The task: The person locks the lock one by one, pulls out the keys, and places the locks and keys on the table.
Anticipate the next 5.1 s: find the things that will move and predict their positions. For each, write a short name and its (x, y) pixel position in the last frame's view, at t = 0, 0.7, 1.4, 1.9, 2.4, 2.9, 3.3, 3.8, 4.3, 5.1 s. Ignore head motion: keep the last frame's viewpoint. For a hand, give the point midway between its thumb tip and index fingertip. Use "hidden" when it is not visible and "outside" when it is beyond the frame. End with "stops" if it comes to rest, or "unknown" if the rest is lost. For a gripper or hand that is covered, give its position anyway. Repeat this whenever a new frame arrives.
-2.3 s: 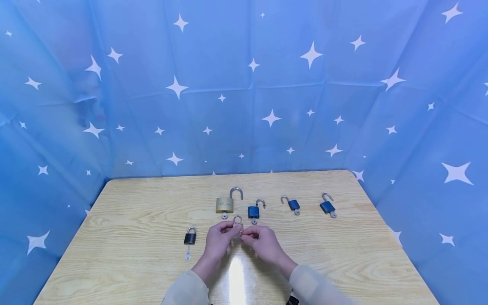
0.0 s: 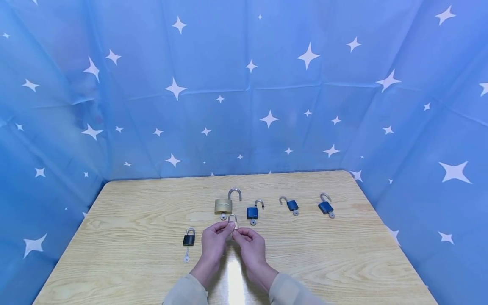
small brass padlock: (233, 225) (229, 221) (218, 227) (210, 234) (209, 238) stops
small silver key: (233, 233) (232, 235) (225, 250) (221, 251) (217, 252) (212, 252) (209, 253) stops
left hand: (239, 223) (237, 221) (225, 226) (217, 234) (215, 237) (213, 239) (208, 230) (207, 227) (208, 225) (221, 213)
right hand: (240, 233) (237, 241) (232, 255) (228, 259) (224, 258) (221, 258) (217, 259) (216, 260) (219, 257) (270, 225)

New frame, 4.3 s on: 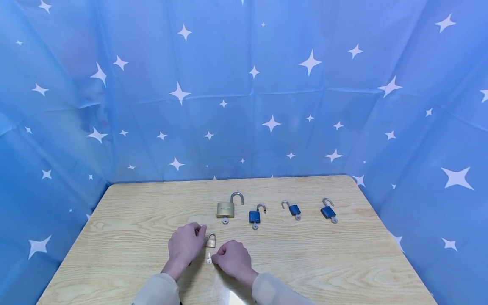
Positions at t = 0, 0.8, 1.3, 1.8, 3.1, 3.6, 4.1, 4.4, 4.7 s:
large brass padlock: (226, 209) (226, 209) (228, 209) (228, 209) (232, 212) (238, 224) (243, 236) (245, 238) (246, 238)
large silver key: (226, 220) (226, 220) hidden hidden (231, 223) (237, 239) (241, 251) (244, 254) (246, 254)
left hand: (210, 229) (223, 217) (231, 214) (233, 213) (232, 215) (242, 227) (246, 235) stops
right hand: (220, 261) (272, 229) (283, 222) (287, 222) (285, 221) (282, 220) (272, 217) (268, 214) (266, 213)

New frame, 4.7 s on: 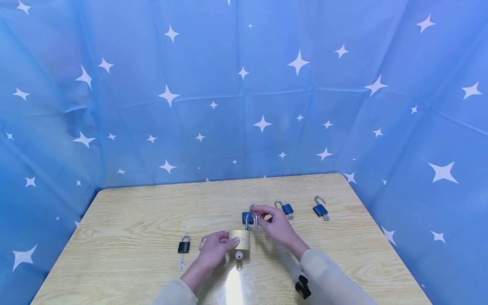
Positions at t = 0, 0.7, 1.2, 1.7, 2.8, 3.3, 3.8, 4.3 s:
large brass padlock: (239, 239) (244, 243) stops
large silver key: (239, 255) (242, 258) (247, 262) (249, 261) (250, 259) (245, 259) stops
left hand: (241, 238) (248, 243) (253, 250) (251, 249) (257, 241) stops
right hand: (259, 213) (248, 217) (245, 220) (248, 218) (252, 220) (252, 222) (251, 223) (255, 225)

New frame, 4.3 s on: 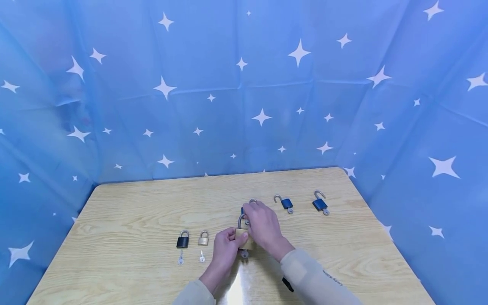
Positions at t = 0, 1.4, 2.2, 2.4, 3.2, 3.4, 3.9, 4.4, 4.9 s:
large brass padlock: (244, 237) (240, 237) (233, 223) (234, 224) (234, 224) (234, 224) (232, 225) (229, 224) (224, 227)
large silver key: (245, 253) (239, 252) (235, 239) (236, 240) (235, 240) (235, 241) (234, 243) (231, 247) (233, 249)
left hand: (253, 234) (247, 230) (239, 222) (239, 223) (240, 222) (240, 222) (237, 222) (232, 219) (229, 221)
right hand: (254, 220) (250, 216) (244, 245) (243, 240) (242, 238) (241, 240) (239, 244) (238, 254) (239, 256)

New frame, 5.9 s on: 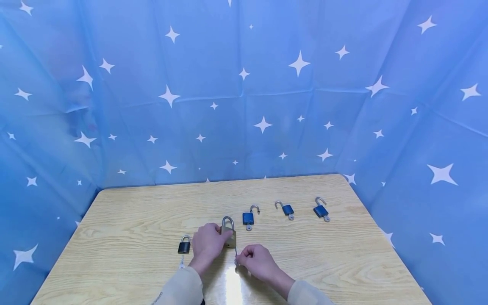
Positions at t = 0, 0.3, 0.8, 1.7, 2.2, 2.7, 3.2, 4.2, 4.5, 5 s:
large silver key: (236, 258) (237, 259) (233, 259) (225, 260) stops
left hand: (232, 236) (229, 238) (227, 239) (221, 232) (214, 225) (215, 226) (217, 225) (248, 221) (254, 221) (255, 220)
right hand: (243, 262) (244, 263) (241, 262) (236, 263) (235, 263) (236, 263) (239, 262) (280, 228) (290, 224) (288, 223)

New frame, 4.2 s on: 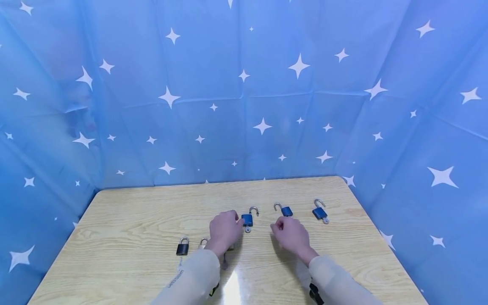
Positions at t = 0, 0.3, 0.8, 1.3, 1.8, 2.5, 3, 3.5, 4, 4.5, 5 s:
blue padlock with key: (247, 219) (248, 220) (248, 219) (249, 222) (253, 223) (254, 226) (252, 228) (254, 232) (254, 234) stops
left hand: (247, 223) (253, 223) (254, 222) (256, 226) (260, 227) (259, 224) (259, 228) (262, 232) stops
right hand: (279, 230) (289, 226) (287, 225) (286, 224) (285, 223) (274, 209) (266, 210) (259, 215) (258, 216) (257, 218) (256, 223)

